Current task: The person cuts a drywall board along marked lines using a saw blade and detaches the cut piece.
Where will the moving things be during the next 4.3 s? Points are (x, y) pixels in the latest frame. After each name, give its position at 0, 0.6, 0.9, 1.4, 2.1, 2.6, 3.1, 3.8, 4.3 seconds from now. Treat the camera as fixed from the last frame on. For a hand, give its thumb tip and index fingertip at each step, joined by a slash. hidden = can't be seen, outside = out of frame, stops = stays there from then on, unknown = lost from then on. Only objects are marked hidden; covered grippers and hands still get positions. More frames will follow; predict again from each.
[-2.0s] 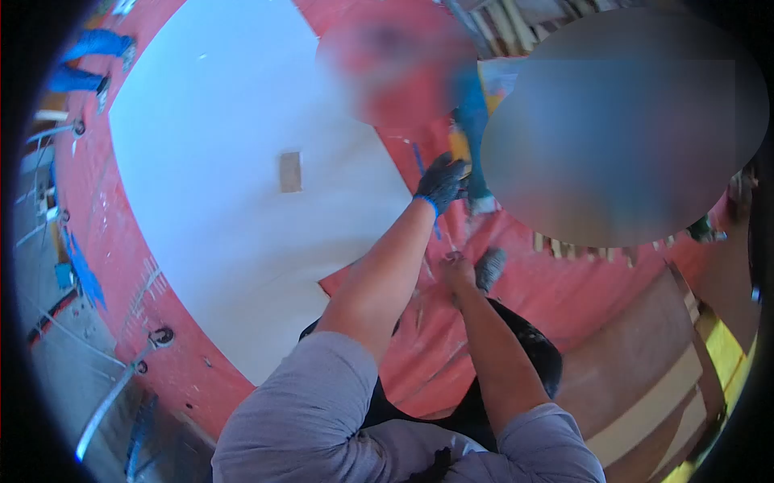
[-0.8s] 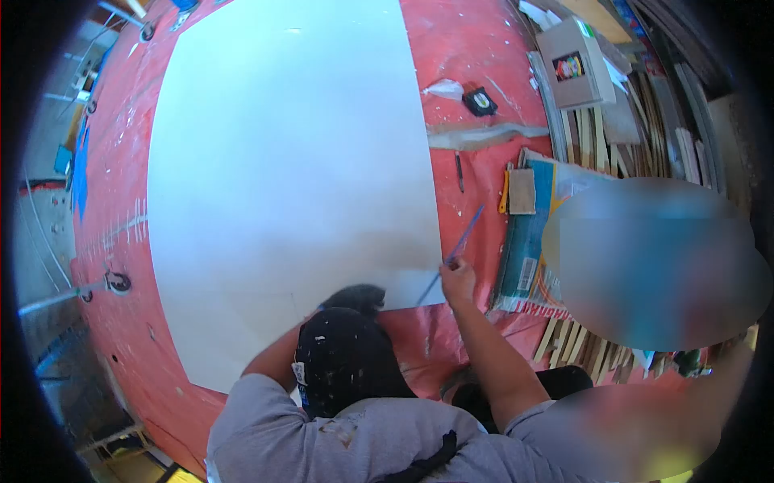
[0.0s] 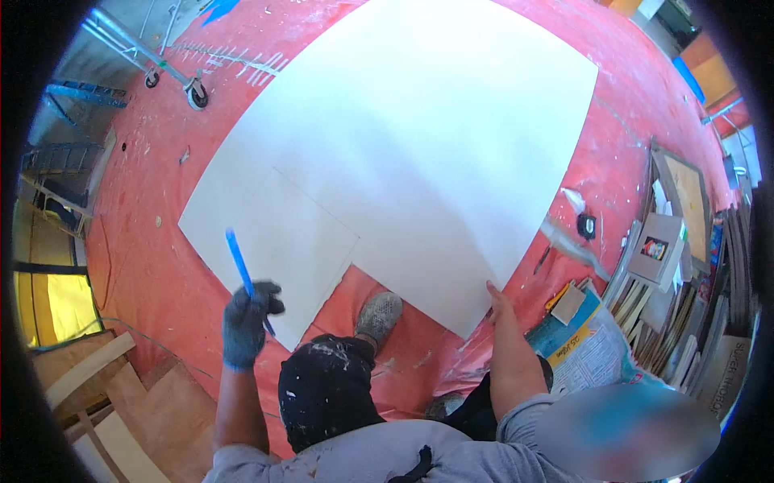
large notched drywall board: (405, 163) (397, 153) (385, 160) (354, 138) outside hidden hidden hidden hidden
blue saw blade: (248, 281) (306, 282) (294, 294) (212, 333) hidden hidden (36, 208) (39, 160) (47, 163)
left hand: (263, 291)/(270, 285) (320, 299)/(320, 292) (309, 317)/(291, 301) (258, 356)/(242, 337) (91, 369)/(81, 349) (68, 255)/(73, 246) (64, 232)/(66, 248) (56, 185)/(62, 190) (62, 188)/(66, 190)
right hand: (486, 282)/(484, 290) (493, 290)/(494, 288) (494, 289)/(491, 288) (497, 302)/(502, 300) unknown

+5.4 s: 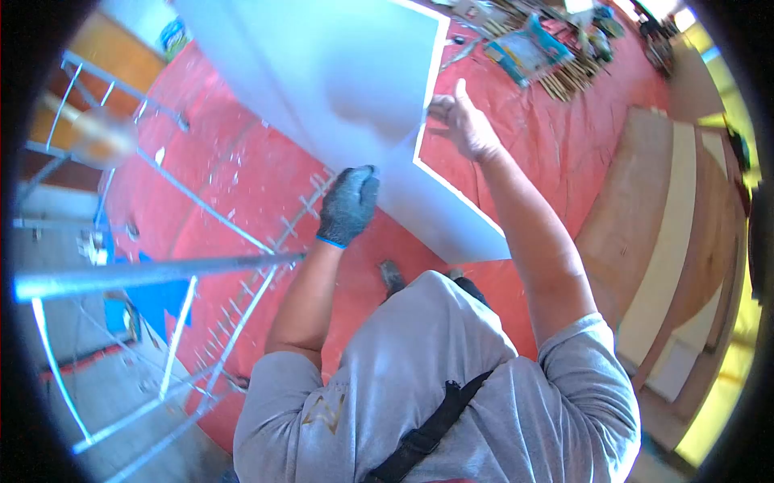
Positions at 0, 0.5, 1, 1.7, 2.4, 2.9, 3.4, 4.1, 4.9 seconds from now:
large notched drywall board: (339, 85) (362, 99) (369, 110) (346, 96) (351, 115) (360, 106) (366, 107) (353, 106) (353, 113)
blue saw blade: (381, 163) outside outside outside outside outside (430, 79) (425, 204) (456, 234)
left hand: (371, 181)/(369, 168) (373, 5)/outside outside outside outside outside outside (414, 208)/(421, 203) (448, 238)/(454, 228)
right hand: (465, 78)/(419, 99) (415, 131)/(420, 114) (492, 245)/(506, 239) (482, 242)/(511, 240) (472, 257)/(503, 262) (498, 246)/(501, 234) (496, 248)/(499, 241) (493, 246)/(501, 246) (496, 246)/(505, 246)

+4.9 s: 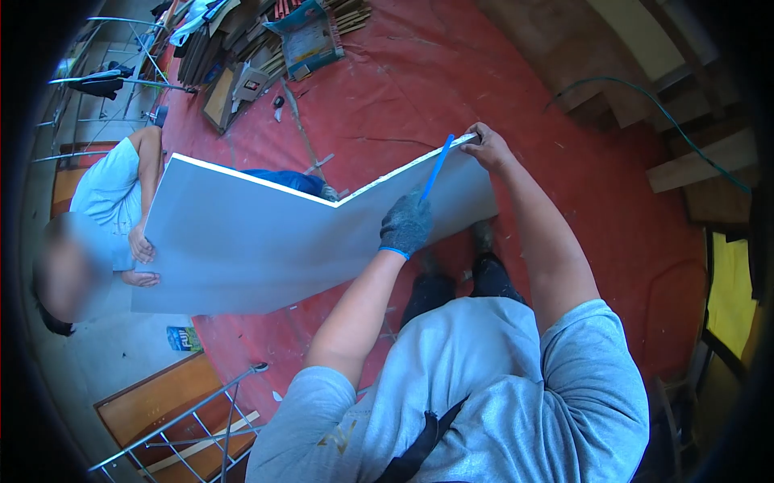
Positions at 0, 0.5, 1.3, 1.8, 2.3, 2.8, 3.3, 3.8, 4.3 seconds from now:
large notched drywall board: (272, 248) (304, 242) (339, 245) (335, 245) (335, 243) (340, 249) (337, 251) (319, 244) (335, 243)
blue saw blade: (427, 191) (437, 164) (446, 164) (445, 169) (438, 176) (438, 169) (429, 178) (429, 172) (434, 167)
left hand: (426, 203)/(421, 190) (423, 198)/(421, 177) (433, 182)/(434, 169) (438, 184)/(438, 173) (434, 189)/(433, 181) (436, 182)/(435, 171) (425, 191)/(427, 176) (424, 186)/(419, 180) (432, 180)/(427, 174)

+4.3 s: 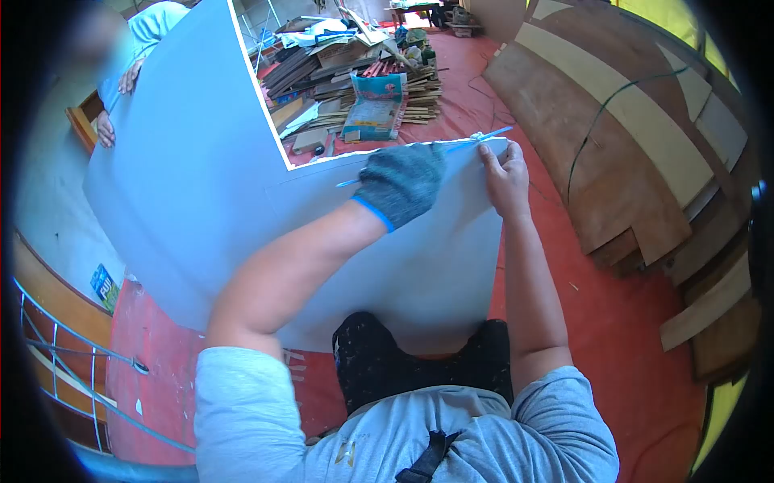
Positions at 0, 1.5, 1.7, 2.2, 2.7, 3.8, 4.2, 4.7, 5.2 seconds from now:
large notched drywall board: (260, 205) (259, 208) (257, 213) (251, 211) (255, 214) (256, 215) (250, 220) stops
blue saw blade: (435, 152) (403, 164) (433, 150) (385, 163) (413, 154) (383, 162) (343, 173) (357, 170) (349, 170)
left hand: (425, 172)/(422, 162) (394, 177)/(400, 161) (420, 164)/(423, 153) (374, 175)/(378, 165) (396, 171)/(396, 167) (364, 176)/(371, 165) (338, 184)/(346, 173) (346, 186)/(346, 178) (337, 184)/(343, 172)

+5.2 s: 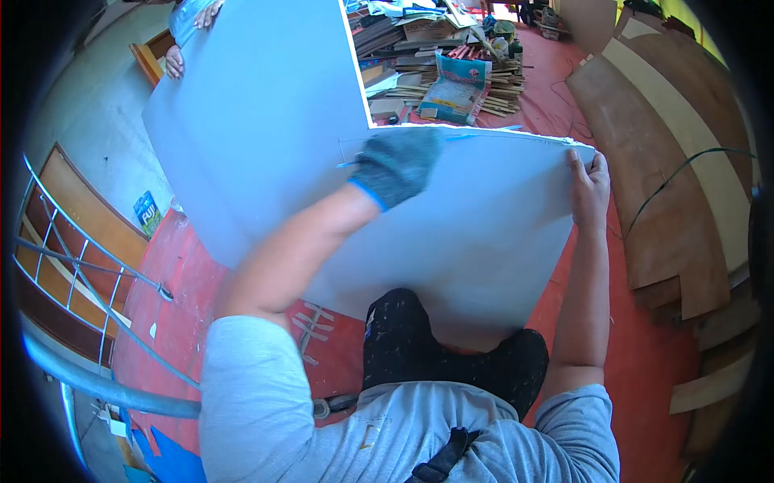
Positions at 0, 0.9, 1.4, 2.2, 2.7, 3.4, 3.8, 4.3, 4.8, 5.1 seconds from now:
blue saw blade: (435, 140) (427, 145) (380, 157) (423, 143) (383, 151) (388, 147) (396, 142) (358, 152) (361, 154) (355, 157)
left hand: (421, 152)/(429, 141) (405, 160)/(413, 149) (369, 168)/(375, 145) (408, 156)/(418, 140) (376, 167)/(386, 150) (374, 159)/(381, 148) (387, 152)/(388, 146) (353, 162)/(361, 152) (355, 160)/(362, 149) (342, 168)/(348, 159)

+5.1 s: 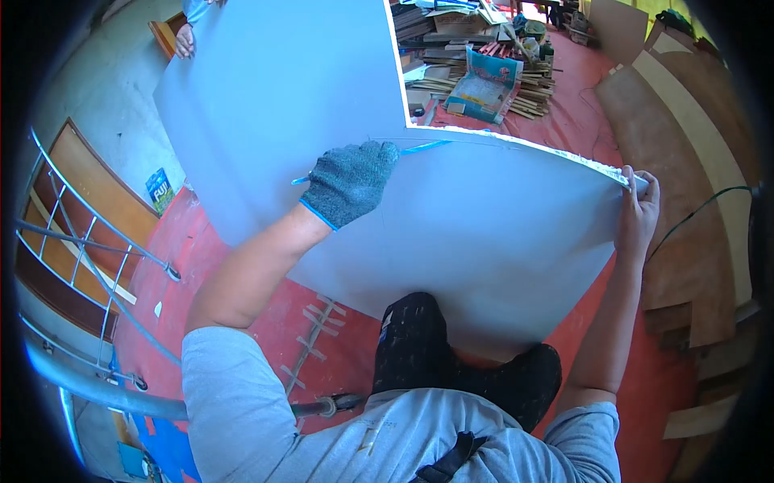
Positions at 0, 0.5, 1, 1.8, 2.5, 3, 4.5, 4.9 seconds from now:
large notched drywall board: (345, 163) (342, 164) (347, 163) (339, 170) (346, 168) (342, 169) (331, 158) (333, 153)
blue saw blade: (393, 155) (413, 152) (415, 147) (404, 148) (380, 150) (393, 148) (397, 149) (383, 149)
left hand: (378, 166)/(385, 156) (407, 161)/(405, 157) (414, 155)/(410, 155) (407, 155)/(400, 159) (382, 158)/(374, 160) (394, 155)/(387, 159) (399, 157)/(393, 160) (380, 154)/(377, 157)
right hand: (628, 167)/(629, 175) (627, 167)/(632, 175) (626, 168)/(627, 175) (632, 172)/(631, 176) (628, 169)/(630, 176) (628, 168)/(630, 175) (469, 142)/(495, 137) (471, 139)/(495, 143)

